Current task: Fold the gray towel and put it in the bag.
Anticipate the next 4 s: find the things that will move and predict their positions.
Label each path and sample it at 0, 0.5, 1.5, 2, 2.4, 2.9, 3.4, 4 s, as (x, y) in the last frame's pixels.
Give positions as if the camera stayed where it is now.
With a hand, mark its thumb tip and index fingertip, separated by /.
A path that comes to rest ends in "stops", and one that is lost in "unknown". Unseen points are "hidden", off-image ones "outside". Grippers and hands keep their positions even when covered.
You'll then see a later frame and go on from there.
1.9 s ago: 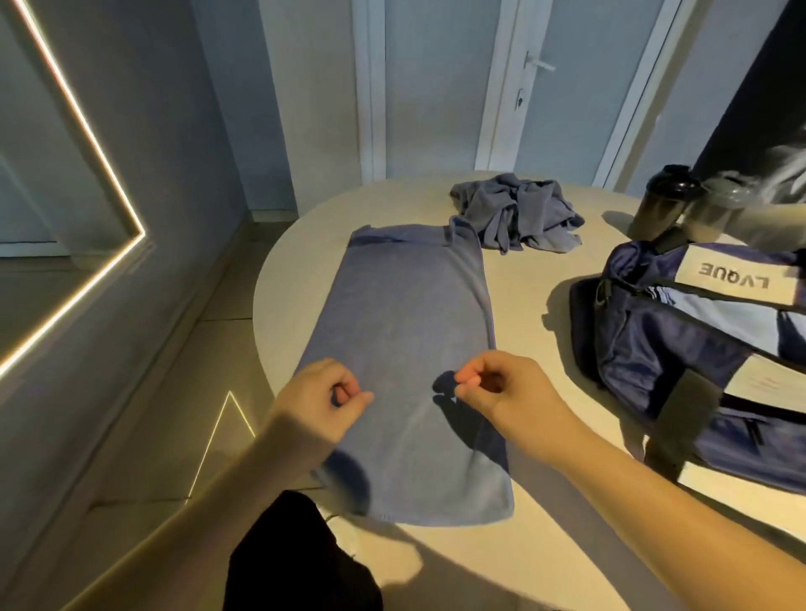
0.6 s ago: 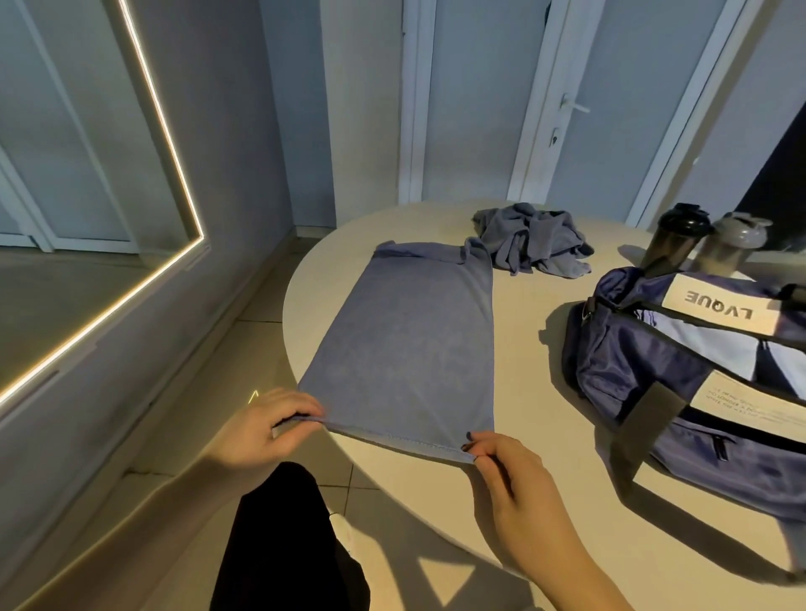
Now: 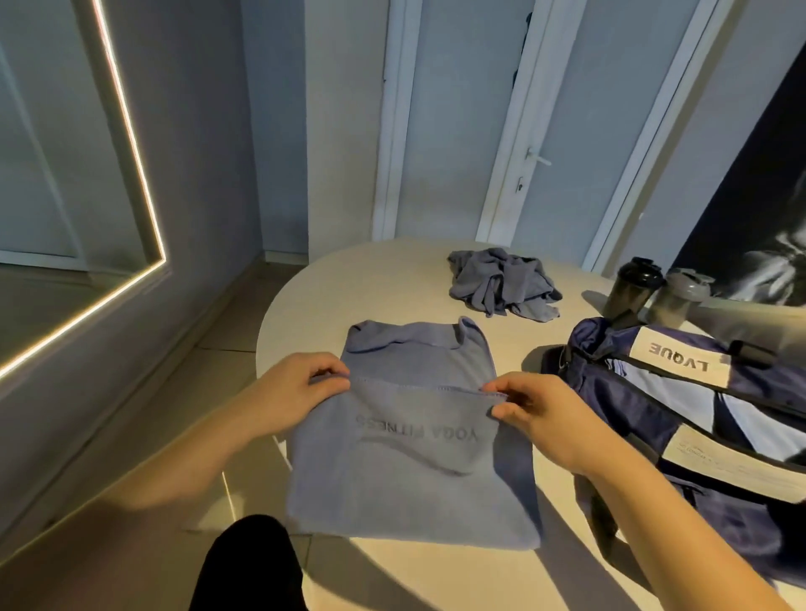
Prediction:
gray towel with Yoga Fitness print: (414, 456) (419, 417) (422, 405) (424, 405) (419, 368) (423, 274) (409, 296) (433, 288)
left hand: (345, 381)/(353, 385) (367, 358)/(368, 360) (369, 334)/(366, 342) (364, 340)/(363, 348) (364, 287)/(361, 292) (377, 109)/(368, 123) (361, 153)/(333, 148) (350, 167)/(341, 164)
right hand: (490, 406)/(482, 402) (463, 348)/(462, 348) (467, 337)/(461, 334) (455, 339)/(453, 338) (491, 287)/(492, 297) (571, 167)/(564, 172) (560, 190)/(555, 192) (574, 189)/(566, 190)

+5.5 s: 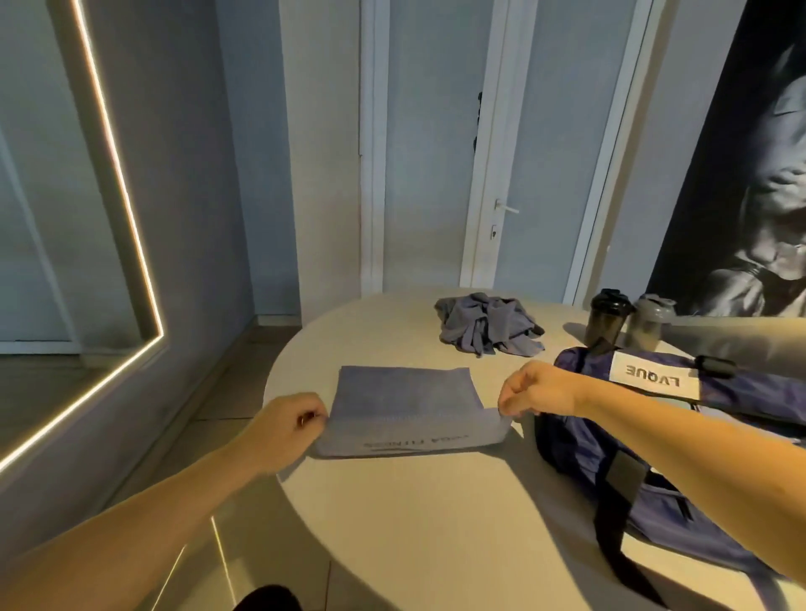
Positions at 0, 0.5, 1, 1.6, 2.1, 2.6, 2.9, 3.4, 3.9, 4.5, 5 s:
gray towel with Yoga Fitness print: (408, 411) (410, 449) (410, 449) (410, 449) (410, 449) (420, 447) (419, 448) (418, 450) (418, 451) (415, 455) (417, 470)
left hand: (317, 422)/(322, 433) (345, 451)/(323, 474) (384, 393)/(372, 377) (405, 440)/(391, 408) (423, 528)/(423, 500) (421, 528)/(413, 536) (421, 530)/(418, 533) (430, 546)/(422, 538) (418, 502)/(415, 517) (379, 535)/(362, 535) (320, 531)/(321, 531)
right hand: (505, 412)/(505, 418) (496, 474)/(503, 485) (427, 389)/(445, 376) (433, 427)/(445, 400) (480, 486)/(473, 472) (491, 523)/(484, 516) (492, 541)/(483, 524) (492, 537)/(484, 525) (488, 545)/(481, 518) (506, 522)/(499, 518) (519, 513)/(510, 519)

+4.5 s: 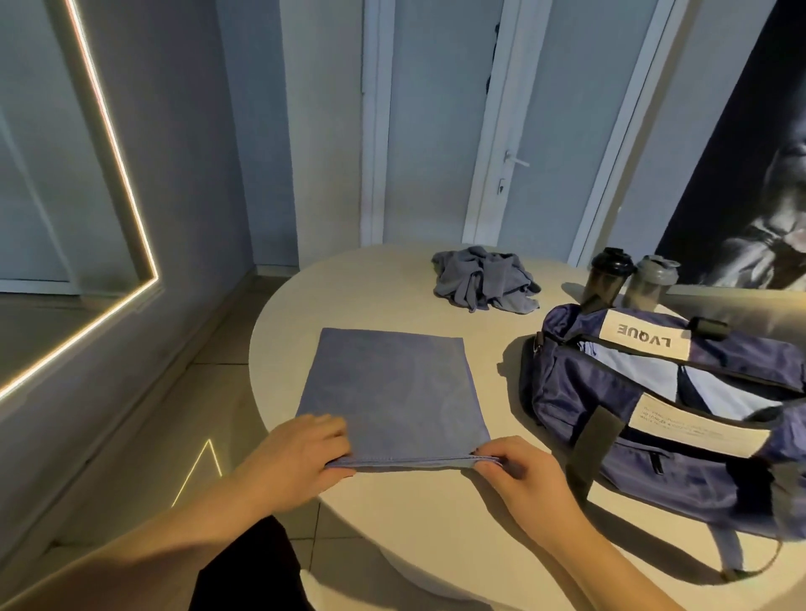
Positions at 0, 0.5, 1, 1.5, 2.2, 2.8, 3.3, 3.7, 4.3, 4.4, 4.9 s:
gray towel with Yoga Fitness print: (394, 397) (394, 410) (399, 384) (404, 387) (399, 381) (398, 387) (417, 457) (420, 451) (406, 409) (401, 403) (397, 406)
left hand: (354, 468)/(338, 467) (295, 461)/(296, 461) (346, 327)/(338, 338) (352, 335)/(345, 338) (380, 376)/(371, 351) (457, 462)/(453, 427) (399, 576)/(411, 520) (417, 512)/(410, 519) (375, 368)/(366, 385) (370, 364)/(358, 382) (368, 365)/(358, 370)
right hand: (479, 462)/(473, 458) (491, 454)/(482, 459) (477, 355)/(477, 364) (466, 353)/(476, 364) (426, 379)/(437, 358) (484, 391)/(476, 384) (495, 501)/(488, 457) (516, 550)/(482, 501) (447, 362)/(448, 382) (437, 354)/(437, 374) (432, 360)/(443, 353)

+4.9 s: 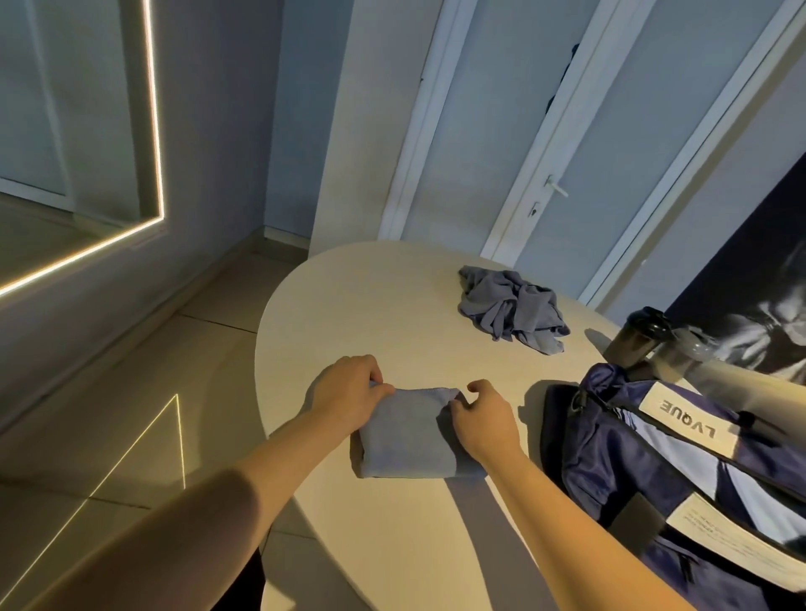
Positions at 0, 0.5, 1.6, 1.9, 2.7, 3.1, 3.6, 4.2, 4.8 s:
gray towel with Yoga Fitness print: (412, 433) (410, 452) (419, 470) (496, 451) (792, 464) (768, 467) (728, 435) (667, 404) (681, 430)
navy duffel bag: (693, 498) (693, 498) (693, 498) (693, 498) (693, 498) (681, 518) (696, 512) (706, 516) (714, 517)
left hand: (389, 382)/(377, 384) (411, 413)/(406, 402) (434, 470)/(403, 427) (513, 421)/(508, 383) (744, 399)/(757, 403) (623, 397)/(642, 383) (650, 351)/(638, 358) (666, 362)/(651, 367) (665, 474)/(690, 428)
right hand: (459, 392)/(470, 385) (426, 407)/(419, 403) (452, 474)/(486, 458) (551, 444)/(543, 460) (792, 442)/(787, 423) (771, 456)/(763, 433) (738, 455)/(718, 433) (655, 397)/(653, 418) (711, 469)/(691, 441)

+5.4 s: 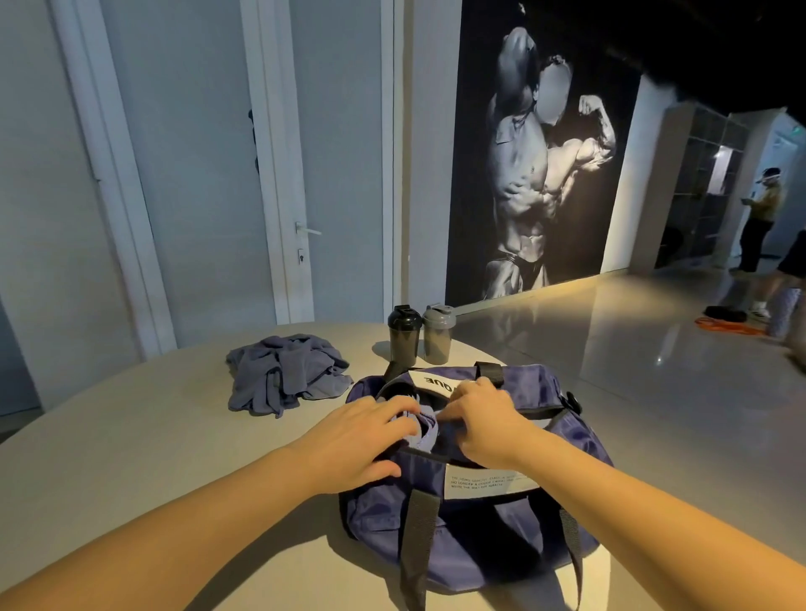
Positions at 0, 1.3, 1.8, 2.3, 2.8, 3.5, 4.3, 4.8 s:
gray towel with Yoga Fitness print: (422, 426) (382, 421) hidden hidden hidden hidden hidden hidden
gray towel: (288, 372) (288, 372) (288, 372) (287, 365) (303, 351) (228, 277) (144, 411) (112, 449)
navy duffel bag: (476, 479) (465, 473) (448, 437) stops
left hand: (407, 468)/(419, 433) (393, 449)/(387, 447) (318, 422)/(320, 417) (272, 379)/(266, 376) (284, 352)/(272, 341) (170, 172)/(178, 194) (69, 254)/(71, 293) (82, 252)/(91, 294)
right hand: (458, 429)/(435, 420) (386, 421)/(386, 426) (358, 360)/(352, 363) (295, 364)/(299, 358) (306, 295)/(306, 307) (237, 120)/(226, 130) (145, 228)/(170, 219) (141, 268)/(143, 250)

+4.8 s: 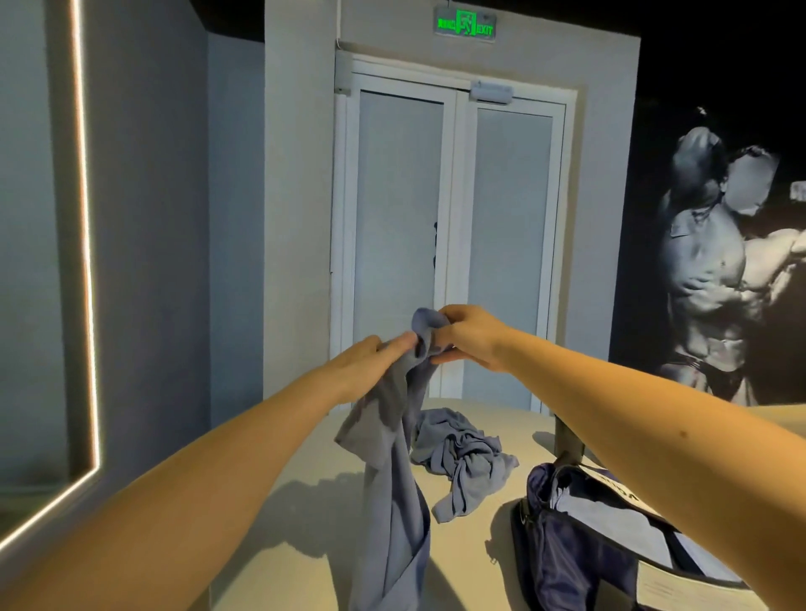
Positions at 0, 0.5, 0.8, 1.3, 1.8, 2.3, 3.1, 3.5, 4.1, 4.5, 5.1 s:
gray towel: (390, 460) (398, 477) (400, 481) (399, 522) (382, 560) (386, 568) (385, 566) (396, 584) (401, 593) (403, 585) (405, 592)
left hand: (418, 337)/(397, 359) (367, 402)/(373, 390) (350, 386)/(337, 402) (352, 472)/(356, 434) (318, 475)/(311, 483) (332, 467)/(313, 455) outside outside outside outside outside
right hand: (433, 347)/(431, 336) (437, 343)/(444, 361) (468, 349)/(470, 364) (478, 410)/(482, 420) (446, 459)/(444, 453) (416, 470)/(421, 448) outside outside outside outside outside

